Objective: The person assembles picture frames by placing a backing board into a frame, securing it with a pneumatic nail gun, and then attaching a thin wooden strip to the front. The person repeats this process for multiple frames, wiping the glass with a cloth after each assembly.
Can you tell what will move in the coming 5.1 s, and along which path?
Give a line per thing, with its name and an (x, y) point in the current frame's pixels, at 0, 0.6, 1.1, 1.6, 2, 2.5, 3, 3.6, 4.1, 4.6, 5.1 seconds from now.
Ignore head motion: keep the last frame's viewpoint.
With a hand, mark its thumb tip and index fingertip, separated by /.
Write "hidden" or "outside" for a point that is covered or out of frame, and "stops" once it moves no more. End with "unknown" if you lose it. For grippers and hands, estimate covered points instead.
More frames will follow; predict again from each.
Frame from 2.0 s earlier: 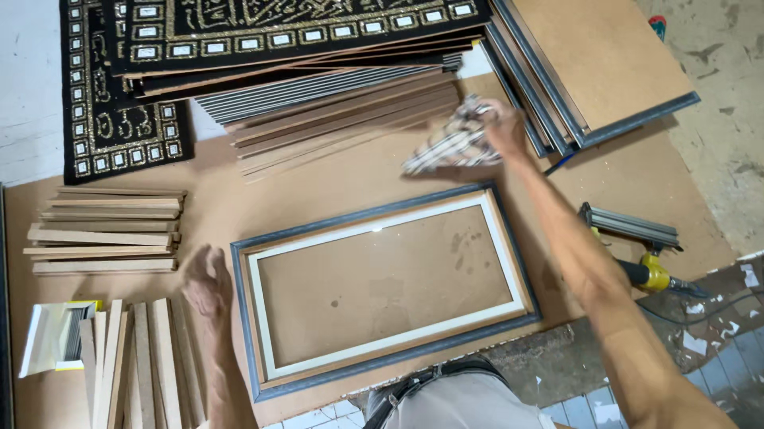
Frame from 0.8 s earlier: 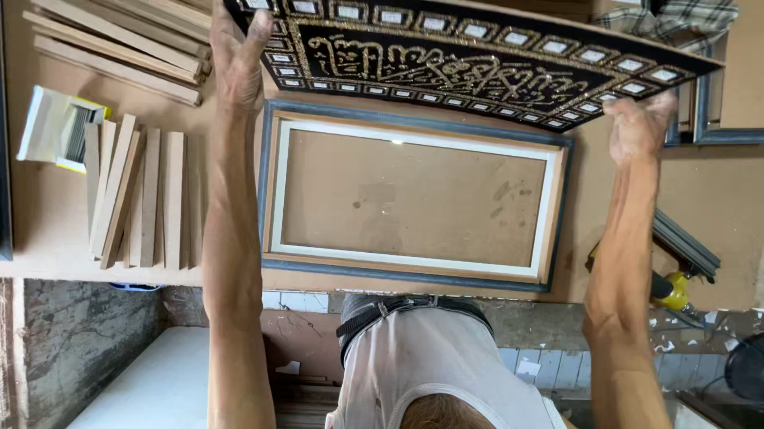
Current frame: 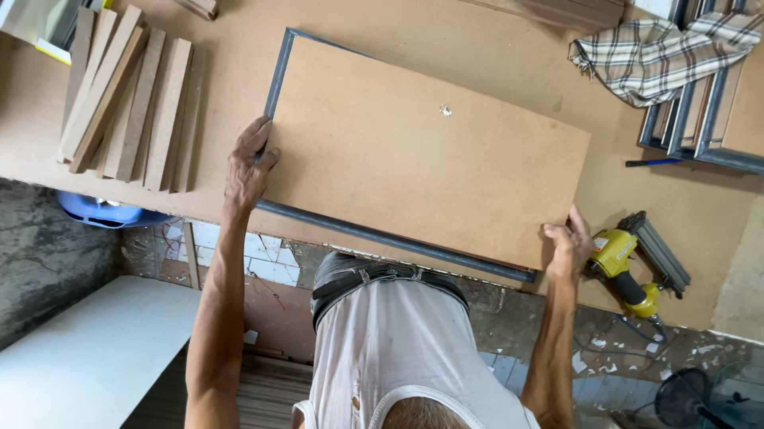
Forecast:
calligraphy backing board: (424, 155) (421, 157) (407, 171) (404, 167) (401, 169) (399, 170) (399, 169) (403, 175) stops
gray picture frame: (418, 161) (421, 156) (419, 172) (411, 169) (407, 170) (403, 170) stops
yellow pneumatic nail gun: (633, 265) (633, 265) (633, 265) (633, 265) (633, 265) (633, 265) (633, 265) (631, 275) (610, 280) (580, 305) (577, 309)
left hand: (273, 150)/(267, 120) (274, 158)/(264, 129) (307, 75)/(310, 44) (307, 89)/(297, 47) (278, 228)/(244, 170) (268, 214)/(239, 178) (272, 221)/(240, 186) (506, 166)/(490, 114) (554, 203)/(532, 141) (550, 212)/(530, 162) (552, 205)/(538, 160)
right hand: (551, 227)/(566, 200) (532, 227)/(556, 205) (507, 282)/(538, 257) (506, 280)/(542, 255) (506, 282)/(538, 254) (501, 282)/(533, 257) (505, 281)/(534, 257) (591, 296)/(621, 265) (590, 314)/(603, 291) (567, 350)/(573, 312) (569, 357)/(578, 322)

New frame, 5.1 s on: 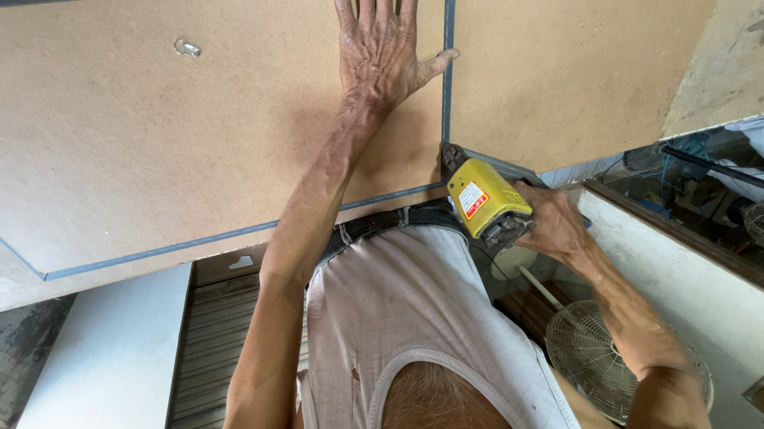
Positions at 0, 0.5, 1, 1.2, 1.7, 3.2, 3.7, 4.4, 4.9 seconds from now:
yellow pneumatic nail gun: (492, 197) (503, 111) (504, 111) (534, 107) (477, 39) (279, 37) outside outside outside
left hand: (451, 47)/outside (429, 36)/(450, 2) (429, 41)/(452, 8) (424, 29)/outside (127, 44)/outside (116, 44)/(41, 10) (86, 73)/outside (55, 77)/outside (53, 132)/outside
right hand: (502, 226)/(508, 185) (512, 152)/(526, 118) (518, 149)/(527, 114) (522, 151)/(532, 127) (486, 61)/(475, 25) (345, 97)/(343, 56) (148, 99)/(128, 46) (99, 122)/(78, 70) (16, 133)/outside

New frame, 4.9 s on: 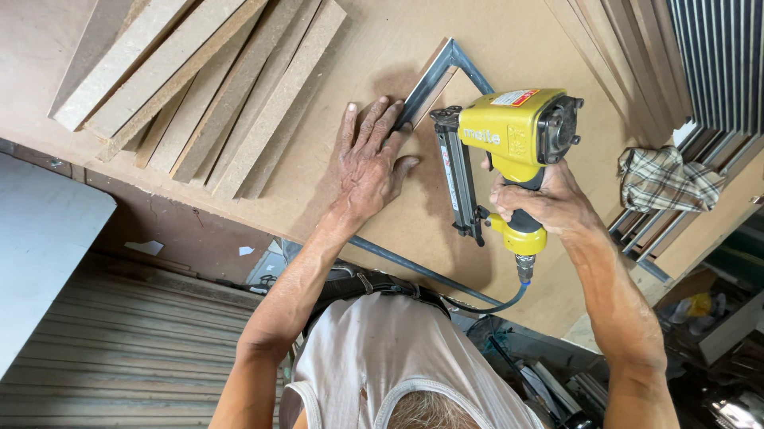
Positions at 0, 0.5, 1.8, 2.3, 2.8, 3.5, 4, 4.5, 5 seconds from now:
yellow pneumatic nail gun: (511, 157) (476, 212) (440, 307) (511, 346) (536, 354) (573, 384) (628, 419) (622, 409) (600, 342)
left hand: (416, 164)/(409, 126) (392, 195)/(382, 165) (361, 226)/(377, 212) (403, 244)/(417, 226) (413, 257)/(435, 244) (429, 264)/(448, 250) (447, 272)/(467, 270) (453, 276)/(470, 271) (423, 201)/(437, 170)
right hand: (494, 199)/(488, 162) (480, 244)/(469, 204) (427, 312)/(431, 303) (458, 336)/(459, 312) (455, 336)/(455, 314) (473, 349)/(476, 328) (477, 352)/(481, 332) (483, 352)/(488, 333) (535, 293)/(540, 286)

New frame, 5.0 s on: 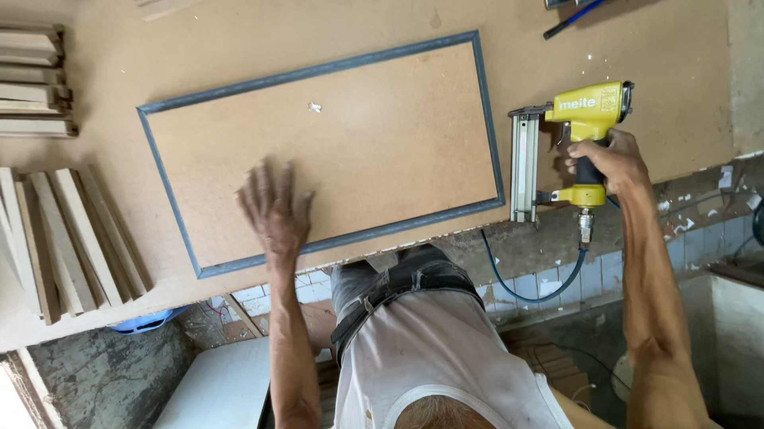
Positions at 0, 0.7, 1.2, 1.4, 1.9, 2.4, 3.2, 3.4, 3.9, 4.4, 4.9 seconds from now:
calligraphy backing board: (328, 153) (424, 162) outside outside outside hidden hidden hidden hidden hidden hidden
gray picture frame: (328, 153) (424, 162) outside outside outside hidden hidden hidden hidden hidden hidden
yellow pneumatic nail gun: (573, 141) (676, 106) (676, 106) (676, 106) (676, 106) (676, 106) (676, 106) (676, 106) (676, 106) (544, 129) (537, 111)
gray picture frame: hidden hidden hidden hidden hidden outside outside outside (254, 181) (308, 140) (323, 125)
left hand: (312, 190)/(286, 163) (253, 110)/(241, 117) outside (492, 82)/(504, 36) (357, 210)/(347, 190) (150, 247)/(135, 242) outside outside (135, 275)/(130, 247) (173, 210)/(164, 203) (119, 230)/(102, 229)
right hand: (576, 145)/(585, 130) (570, 215)/(569, 206) (689, 159)/(691, 159) (717, 1)/(718, 4) outside (347, 59)/(346, 54) outside outside (354, 200)/(341, 191) (584, 146)/(561, 132) (649, 73)/(600, 78)

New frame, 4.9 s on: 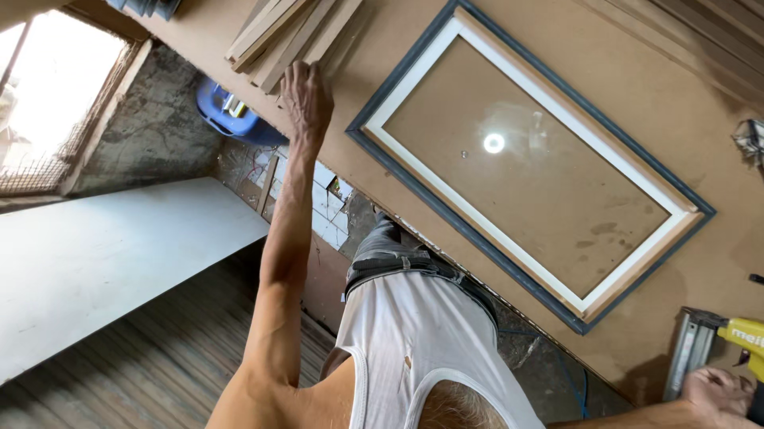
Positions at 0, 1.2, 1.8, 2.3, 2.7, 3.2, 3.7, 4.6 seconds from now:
yellow pneumatic nail gun: (722, 352) (758, 334) (537, 68) (512, 51) (518, 56) (459, 108) (464, 106) (706, 420)
gray picture frame: (525, 167) (525, 167) (525, 167) (525, 167) (525, 167) (525, 167) (525, 167) (502, 172)
thin wooden strip: (328, 33) (427, 68) (427, 70) (428, 70) (428, 71) (417, 73) (413, 73) (417, 65)
left hand: (323, 76)/(316, 63) (410, 99)/(411, 79) (422, 92)/(420, 78) (420, 97)/(424, 82) (420, 100)/(424, 84) (400, 124)/(393, 110) (400, 118)/(396, 111) (382, 109)/(376, 84)
right hand: outside/(760, 371) outside (548, 103)/(555, 89) (521, 76)/(529, 64) (527, 80)/(535, 65) (472, 136)/(480, 128) (477, 130)/(482, 123) outside

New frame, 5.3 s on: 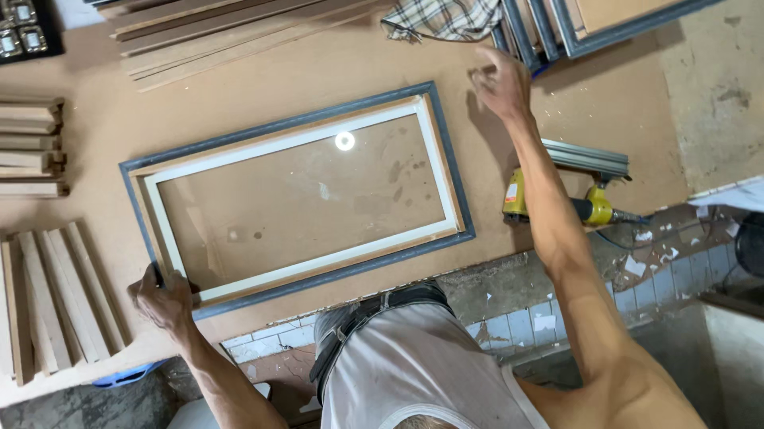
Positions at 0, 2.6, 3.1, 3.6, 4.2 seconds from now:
plaid cloth: (442, 18) (350, 212) (394, 178) (248, 226) (254, 221)
gray picture frame: (301, 200) (284, 201) stops
thin wooden strip: (152, 229) hidden (167, 241) stops
left hand: (168, 270)/(154, 258) (184, 163)/(169, 141) (155, 183)/(142, 164) (165, 181)/(152, 164) (173, 179)/(158, 163)
right hand: (466, 60)/(467, 31) (313, 210)/(337, 165) (372, 177)/(390, 122) (219, 267)/(197, 211) (234, 257)/(215, 203)

